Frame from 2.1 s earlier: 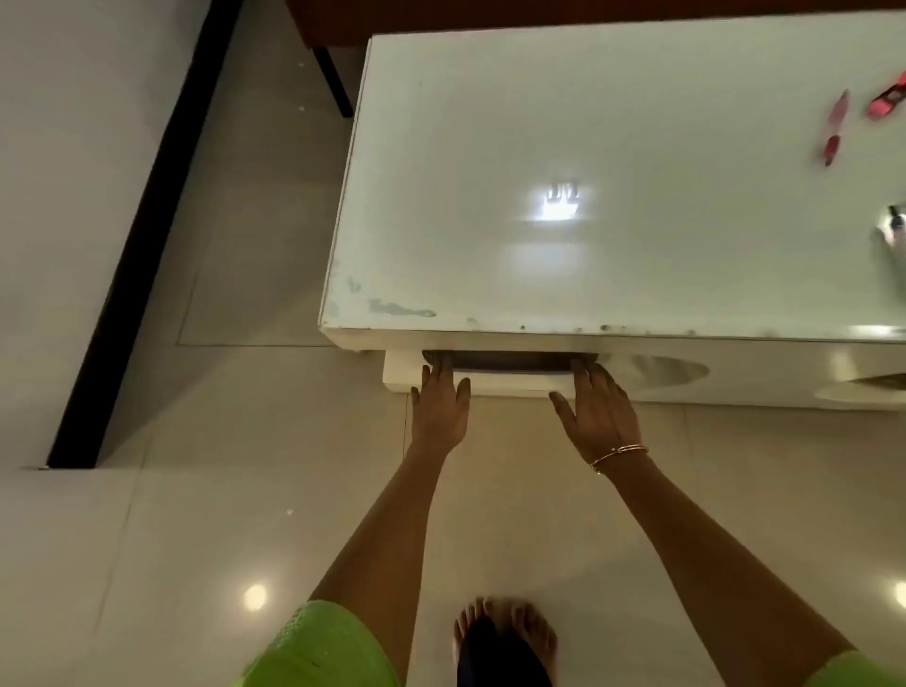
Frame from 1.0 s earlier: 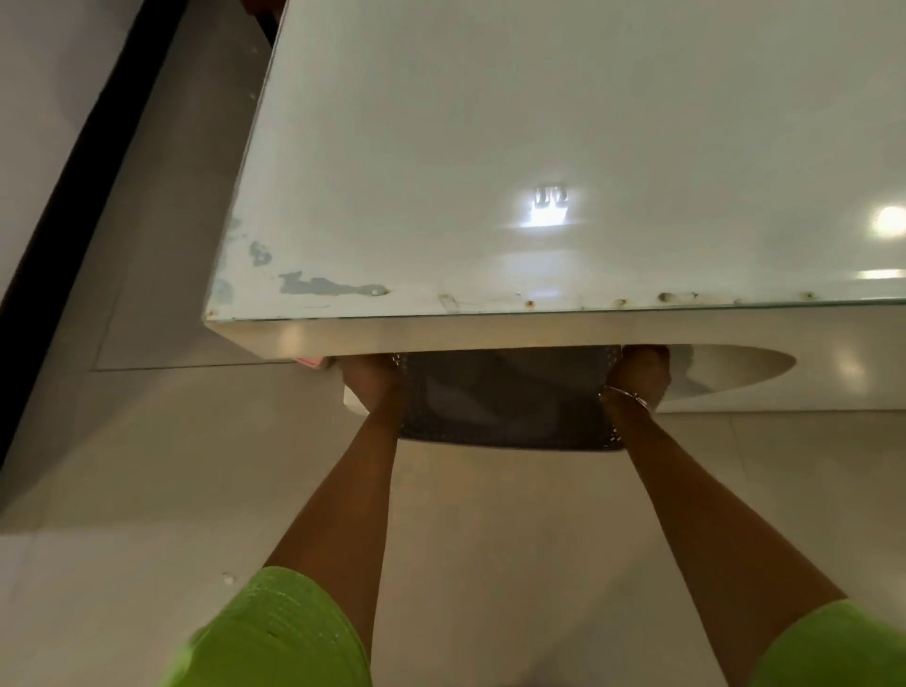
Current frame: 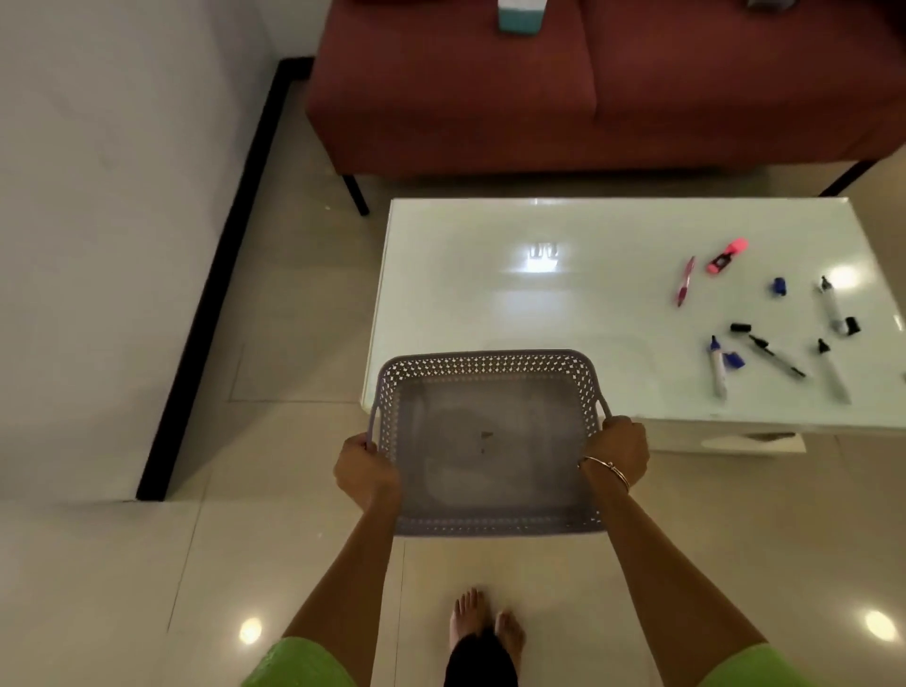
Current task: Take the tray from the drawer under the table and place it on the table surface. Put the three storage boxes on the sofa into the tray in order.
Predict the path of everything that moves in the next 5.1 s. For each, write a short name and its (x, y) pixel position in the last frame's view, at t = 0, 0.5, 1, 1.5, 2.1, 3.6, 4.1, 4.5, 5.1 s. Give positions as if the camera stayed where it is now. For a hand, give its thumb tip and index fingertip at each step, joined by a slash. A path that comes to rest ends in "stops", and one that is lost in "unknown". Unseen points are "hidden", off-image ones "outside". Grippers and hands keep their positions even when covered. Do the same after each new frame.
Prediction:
gray perforated tray: (488, 442) (492, 325) (492, 329) (507, 335) stops
teal box with white lid: (521, 14) (521, 14) (521, 14) (521, 14) (521, 14) (521, 14) (524, 12) (552, 28) (502, 217)
left hand: (368, 454)/(371, 439) (395, 319)/(402, 311) (399, 325)/(401, 317) (416, 297)/(398, 264) (256, 197)/(240, 159) outside outside (523, 8)/outside (497, 154)/(533, 142)
right hand: (613, 428)/(608, 426) (591, 319)/(582, 315) (583, 319)/(575, 318) (455, 287)/(480, 263) (275, 202)/(307, 181) outside (518, 18)/outside (529, 25)/(577, 8) (484, 187)/(519, 215)

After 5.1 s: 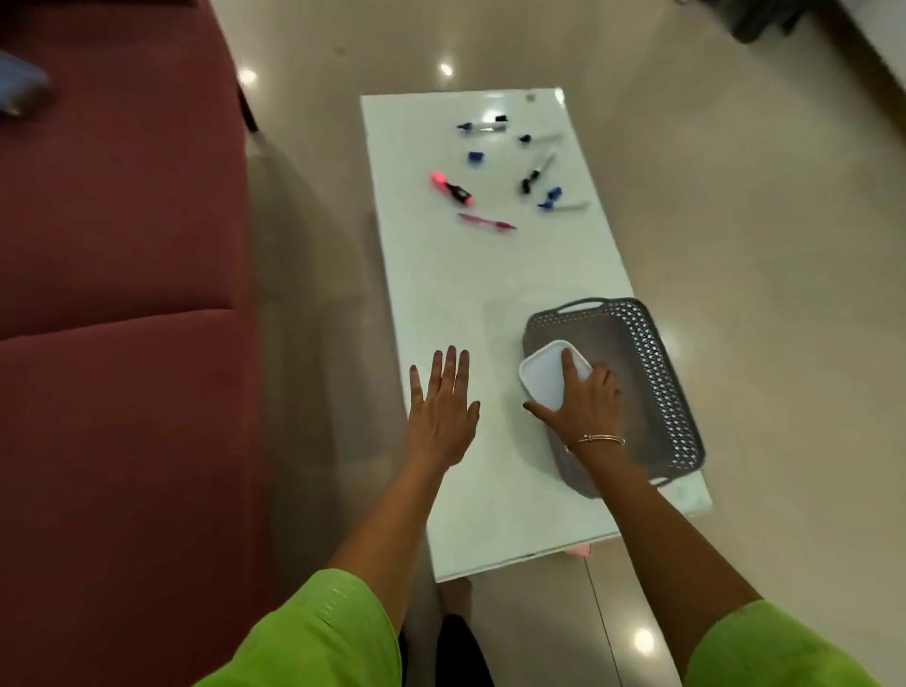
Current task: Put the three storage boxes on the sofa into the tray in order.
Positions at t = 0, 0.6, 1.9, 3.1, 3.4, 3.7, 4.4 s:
teal box with white lid: (556, 377) (588, 427) hidden hidden hidden hidden (582, 437)
square box with blue lid: (20, 85) (20, 85) (20, 85) (10, 80) (111, 81) (282, 101) (635, 350)
left hand: (476, 397)/(461, 349) (528, 423)/(522, 383) (90, 174)/(39, 130) (12, 128)/outside (86, 111)/(44, 82) (250, 130)/(224, 88) (580, 343)/(573, 308)
right hand: (525, 406)/(572, 352) (562, 433)/(604, 409) (122, 168)/(149, 129) (7, 111)/(8, 57) (98, 110)/(111, 58) (254, 128)/(288, 75) (608, 372)/(652, 339)

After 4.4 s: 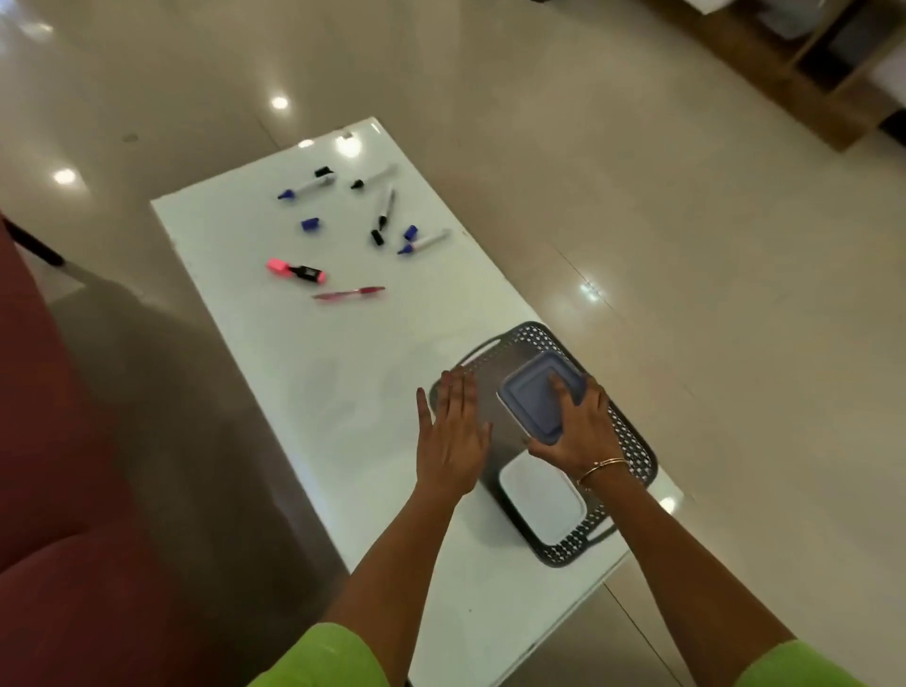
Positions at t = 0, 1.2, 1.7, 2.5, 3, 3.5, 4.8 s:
square box with blue lid: (545, 395) (587, 462) stops
small pink box: hidden (668, 600) (619, 577) (583, 561) (741, 543) (574, 438) (491, 441)
left hand: (484, 421)/(463, 380) (642, 523)/(636, 468) (708, 618)/(706, 569) (585, 576)/(586, 539) (725, 551)/(736, 501) (539, 497)/(529, 439) (572, 383)/(538, 350)
right hand: (526, 440)/(558, 375) (680, 516)/(687, 480) (694, 631)/(712, 587) (597, 580)/(592, 550) (761, 568)/(748, 520) (586, 467)/(575, 412) (583, 372)/(565, 340)

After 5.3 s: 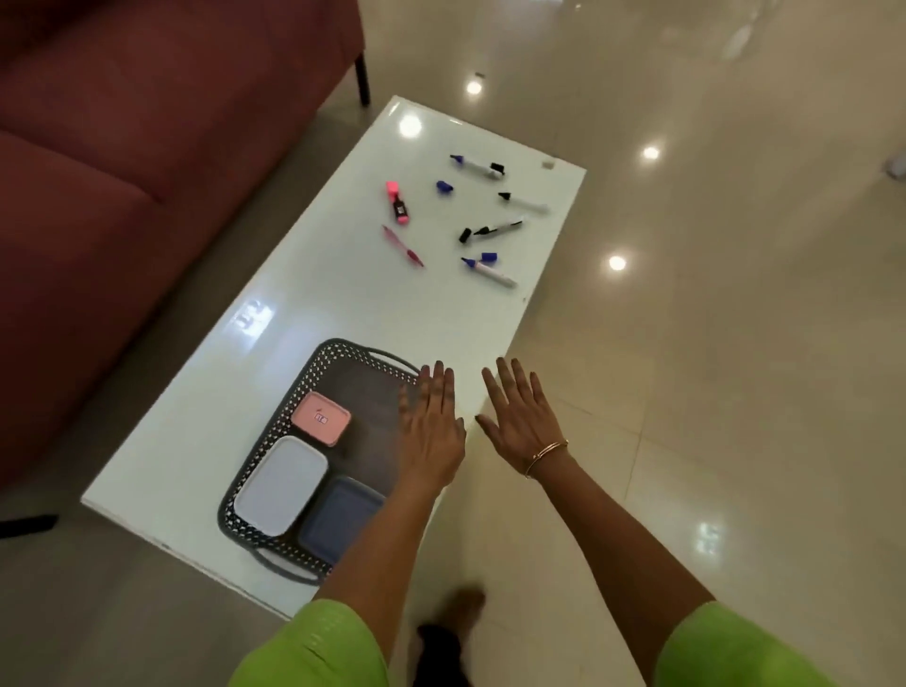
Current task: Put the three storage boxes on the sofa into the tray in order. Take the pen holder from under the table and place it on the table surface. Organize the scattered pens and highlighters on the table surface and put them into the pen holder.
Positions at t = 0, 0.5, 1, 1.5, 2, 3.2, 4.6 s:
brown compartment pen holder: hidden hidden hidden (573, 236) (530, 260) (561, 206) (428, 299)
left hand: (457, 417)/(445, 369) (493, 300)/(469, 262) (565, 256)/(535, 233) (599, 260)/(573, 260) (523, 271)/(518, 276) (563, 223)/(556, 237) (489, 263)/(472, 274)
right hand: (475, 410)/(488, 373) (518, 288)/(515, 259) (582, 246)/(557, 225) (602, 248)/(597, 246) (534, 250)/(535, 249) (577, 186)/(579, 187) (489, 259)/(491, 251)

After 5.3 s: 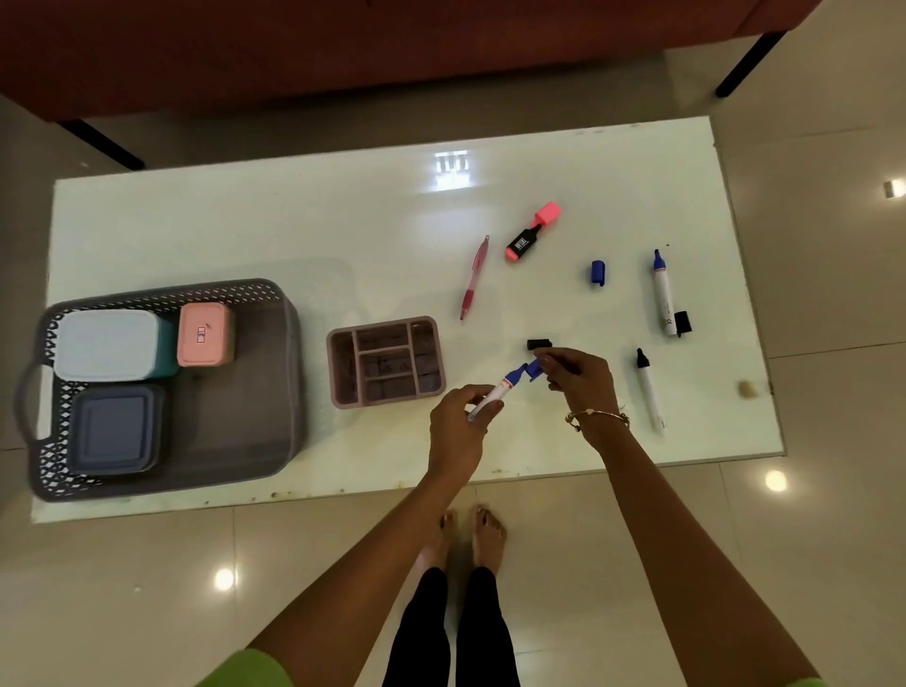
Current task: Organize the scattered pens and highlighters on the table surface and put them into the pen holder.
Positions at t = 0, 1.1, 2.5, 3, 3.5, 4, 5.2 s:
blue-tipped white marker: (495, 394) (479, 313) (426, 325) stops
blue marker cap: (535, 368) (507, 277) (425, 304) stops
black-tipped white marker: hidden hidden (571, 375) (573, 368) (546, 366) (448, 330) (419, 335)
black marker cap: (539, 344) (539, 344) (547, 341) (537, 352) (519, 364) (477, 325) (409, 319)
left hand: (499, 400)/(493, 386) (479, 405)/(463, 389) (538, 343)/(543, 326) (541, 356)/(546, 343) (521, 368)/(522, 345) (374, 365)/(369, 328) (629, 338)/(636, 316)
right hand: (547, 360)/(539, 353) (511, 275)/(510, 250) (573, 387)/(581, 380) (569, 373)/(574, 364) (549, 366)/(547, 364) (447, 336)/(456, 322) (678, 371)/(683, 364)

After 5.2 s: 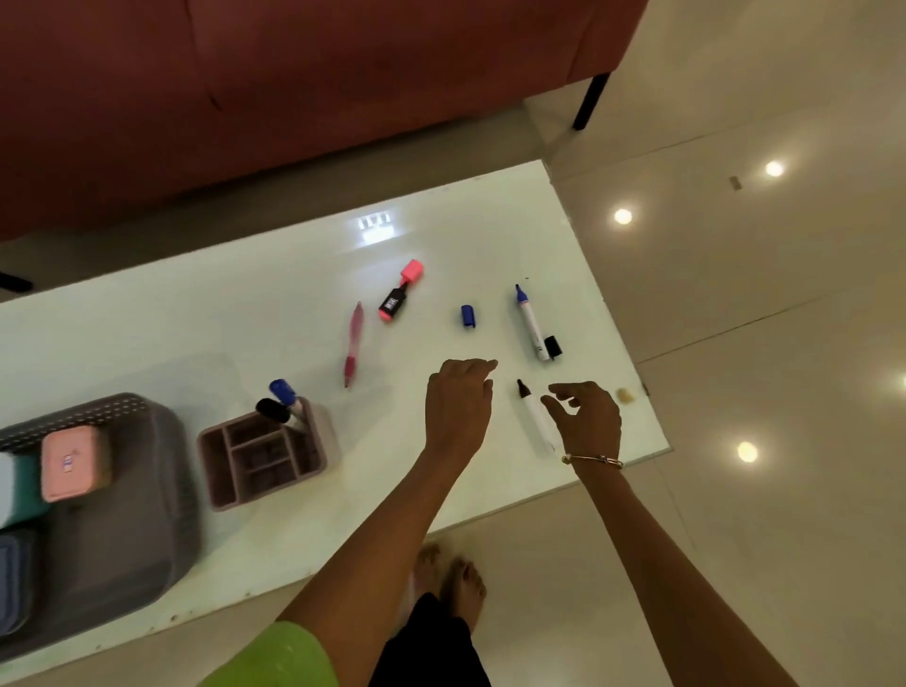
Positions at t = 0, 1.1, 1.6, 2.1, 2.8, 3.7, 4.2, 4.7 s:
blue-tipped white marker: (531, 322) (507, 328) (488, 326) (462, 335) (291, 433) (299, 426) stops
blue marker cap: (467, 316) (457, 303) (453, 301) (441, 317) (297, 402) (284, 413) stops
black-tipped white marker: (537, 415) (537, 415) (537, 415) (537, 415) (537, 415) (537, 415) (527, 400) (470, 400)
black marker cap: (552, 346) (552, 346) (552, 346) (552, 346) (552, 346) (552, 346) (548, 346) (507, 362)
left hand: (486, 380)/(491, 357) (457, 295)/(453, 298) (447, 288)/(441, 289) (434, 301)/(429, 300) (210, 463)/(220, 446) (471, 394)/(468, 385) (534, 402)/(523, 415) (475, 397)/(466, 393)
right hand: (544, 398)/(549, 390) (509, 335)/(516, 328) (487, 336)/(493, 322) (475, 328)/(470, 340) (283, 440)/(294, 427) (526, 366)/(532, 360) (543, 354)/(552, 336) (503, 354)/(509, 346)

